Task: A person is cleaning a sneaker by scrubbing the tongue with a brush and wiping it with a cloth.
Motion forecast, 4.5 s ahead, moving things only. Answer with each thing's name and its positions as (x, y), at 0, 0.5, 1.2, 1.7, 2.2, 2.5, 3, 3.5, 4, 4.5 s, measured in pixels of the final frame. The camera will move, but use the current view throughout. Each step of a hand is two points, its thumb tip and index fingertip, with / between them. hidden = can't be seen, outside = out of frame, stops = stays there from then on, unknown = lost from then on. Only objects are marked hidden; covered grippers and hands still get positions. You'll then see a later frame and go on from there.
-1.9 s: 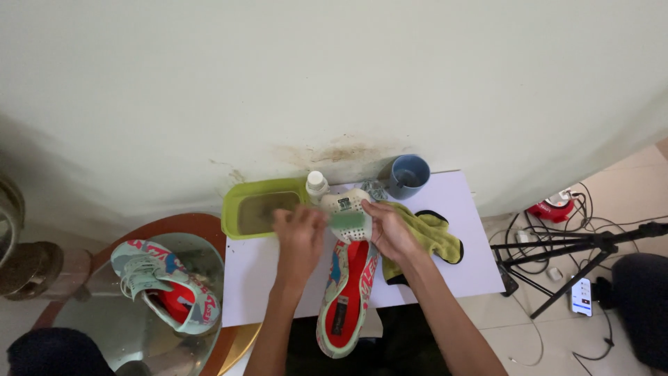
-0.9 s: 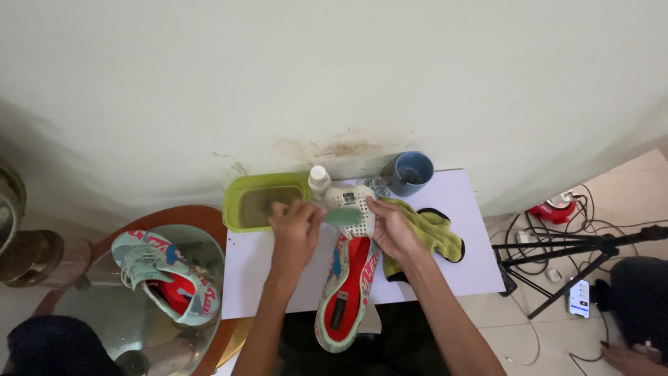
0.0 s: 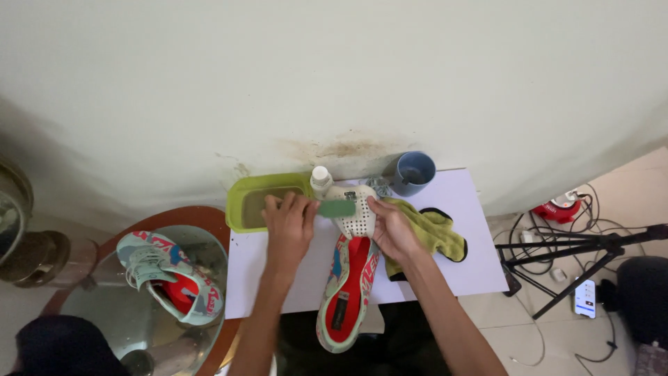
green scrubbing brush: (326, 209) (333, 218) (331, 211) (334, 223) (340, 221) (338, 220) (321, 204) (328, 213) (336, 221) (345, 228)
left hand: (316, 202)/(308, 213) (327, 212)/(317, 220) (324, 203)/(316, 215) (328, 216)/(320, 224) (333, 215)/(330, 221) (330, 214)/(323, 224) (308, 199)/(304, 213) (321, 209)/(317, 215) (330, 216)/(327, 222) (340, 221)/(334, 228)

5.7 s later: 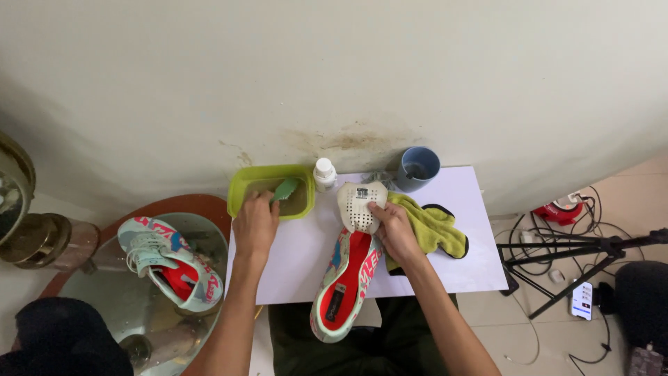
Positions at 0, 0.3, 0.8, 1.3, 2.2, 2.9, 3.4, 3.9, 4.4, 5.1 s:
green scrubbing brush: (279, 194) (277, 199) (266, 200) (288, 205) (326, 200) (335, 210) (336, 189) (337, 196) (339, 186) (347, 184)
left hand: (275, 202)/(273, 200) (271, 200)/(271, 200) (263, 216)/(260, 201) (287, 214)/(282, 199) (322, 214)/(320, 195) (334, 220)/(332, 201) (336, 201)/(332, 187) (334, 207)/(332, 191) (338, 197)/(335, 184) (345, 199)/(339, 180)
right hand: (365, 201)/(358, 204) (370, 200)/(362, 201) (376, 203)/(370, 200) (371, 218)/(364, 196) (366, 210)/(359, 200) (370, 208)/(363, 188) (366, 207)/(359, 187) (354, 190)/(353, 176) (353, 190)/(352, 179) (364, 184)/(362, 177)

